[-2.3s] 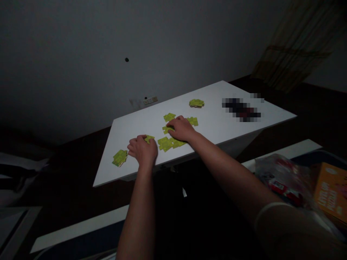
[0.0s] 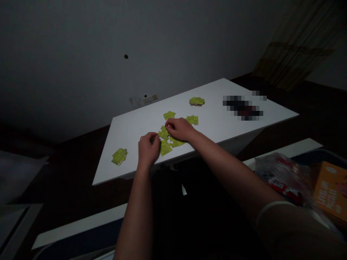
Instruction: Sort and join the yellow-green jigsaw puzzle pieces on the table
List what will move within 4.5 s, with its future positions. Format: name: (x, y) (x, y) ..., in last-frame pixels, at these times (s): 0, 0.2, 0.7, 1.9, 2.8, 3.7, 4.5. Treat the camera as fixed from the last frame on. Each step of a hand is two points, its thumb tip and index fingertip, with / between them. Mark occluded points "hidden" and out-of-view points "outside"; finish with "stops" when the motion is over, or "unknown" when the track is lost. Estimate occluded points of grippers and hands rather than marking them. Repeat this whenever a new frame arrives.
yellow-green jigsaw piece with teal picture side: (164, 133) (164, 133) (164, 132) (161, 131) (148, 138) stops
left hand: (157, 137)/(158, 135) (157, 137)/(158, 135) (157, 137)/(157, 134) (161, 140)/(154, 127) (141, 139)/(143, 133) (152, 137)/(147, 132) (151, 136)/(149, 132)
right hand: (168, 128)/(165, 128) (168, 127)/(165, 128) (169, 127)/(166, 127) (166, 128)/(164, 128) (170, 117)/(172, 124) (170, 120)/(172, 126) (206, 94)/(203, 97)

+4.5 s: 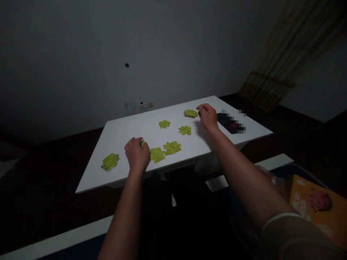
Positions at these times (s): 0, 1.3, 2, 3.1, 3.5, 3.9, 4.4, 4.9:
yellow-green jigsaw piece with teal picture side: (143, 144) hidden (135, 144) (141, 145) (143, 145) (136, 142) (136, 142) (143, 138)
left hand: (145, 143)/(143, 139) (152, 147)/(145, 135) (134, 145)/(133, 138) (142, 149)/(142, 142) (144, 149)/(142, 141) (135, 145)/(134, 138) (134, 146)/(133, 140) (140, 142)/(134, 141)
right hand: (199, 108)/(196, 111) (187, 126)/(186, 123) (185, 130)/(184, 131) (186, 133)/(184, 131) (190, 128)/(186, 125) (190, 128)/(187, 127) (189, 128)/(187, 128) (171, 134)/(166, 128)

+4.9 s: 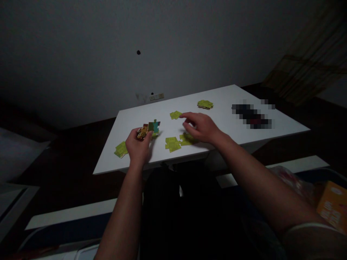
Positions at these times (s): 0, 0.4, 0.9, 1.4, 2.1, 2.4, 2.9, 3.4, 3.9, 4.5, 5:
yellow-green jigsaw piece with teal picture side: (153, 128) (167, 132) (182, 125) (177, 130) (173, 130) (174, 130) (173, 131) (176, 136) (175, 142) stops
yellow-green jigsaw piece with red-yellow picture side: (144, 131) (164, 135) (153, 130) (149, 133) (150, 134) (149, 132) (144, 131) (145, 131) (140, 131) (153, 133) (163, 136)
left hand: (151, 132)/(145, 130) (171, 135)/(167, 135) (156, 131)/(152, 135) (151, 134)/(149, 139) (152, 134)/(149, 140) (150, 134)/(150, 136) (145, 132)/(146, 133) (146, 133)/(147, 133) (140, 132)/(141, 131) (152, 134)/(152, 137) (161, 139)/(159, 138)
right hand: (184, 125)/(178, 118) (168, 137)/(163, 123) (185, 131)/(181, 121) (184, 132)/(177, 124) (179, 130)/(177, 126) (178, 130)/(179, 127) (179, 130)/(180, 128) (179, 133)/(174, 130) (180, 135)/(178, 135) (180, 134)/(177, 134) (172, 139)/(167, 133)

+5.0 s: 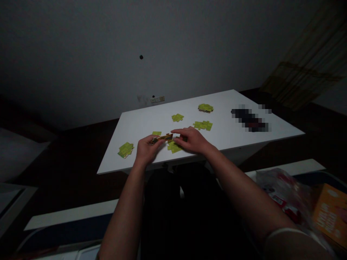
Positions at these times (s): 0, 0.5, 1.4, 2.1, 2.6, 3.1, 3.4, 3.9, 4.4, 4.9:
yellow-green jigsaw piece with red-yellow picture side: (165, 137) (176, 131) (176, 131) (182, 133) (183, 135) stops
left hand: (163, 140)/(162, 139) (158, 137)/(157, 135) (158, 137)/(157, 137) (158, 137)/(157, 137) (157, 137)/(156, 136) (158, 141)/(158, 138) (157, 141)/(158, 138) stops
right hand: (174, 140)/(169, 135) (185, 133)/(177, 129) (182, 134)/(181, 131) (182, 131)/(180, 126) (181, 132)/(179, 129) stops

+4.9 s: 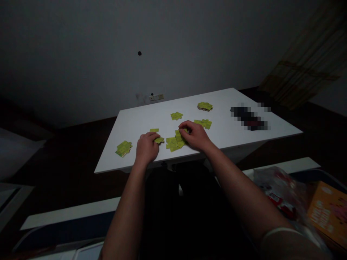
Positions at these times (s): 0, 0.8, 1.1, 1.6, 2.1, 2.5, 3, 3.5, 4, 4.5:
yellow-green jigsaw piece with dark picture side: (158, 140) (157, 136) (155, 134) (161, 135) (162, 135) (161, 136) (161, 137) (160, 135) stops
left hand: (155, 142)/(161, 137) (158, 139)/(157, 134) (156, 137)/(157, 135) (158, 139)/(159, 132) (159, 139)/(161, 133) (156, 138)/(160, 133) (164, 140)/(161, 135) (161, 139)/(160, 135) stops

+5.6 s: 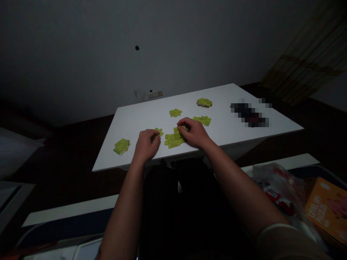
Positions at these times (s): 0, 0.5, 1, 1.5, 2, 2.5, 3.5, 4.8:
left hand: (158, 137)/(160, 135) (158, 136)/(159, 135) (158, 136)/(159, 135) (158, 136)/(159, 135) (158, 136)/(160, 135) (163, 139)/(162, 133) (162, 138)/(162, 134) (153, 135)/(152, 127)

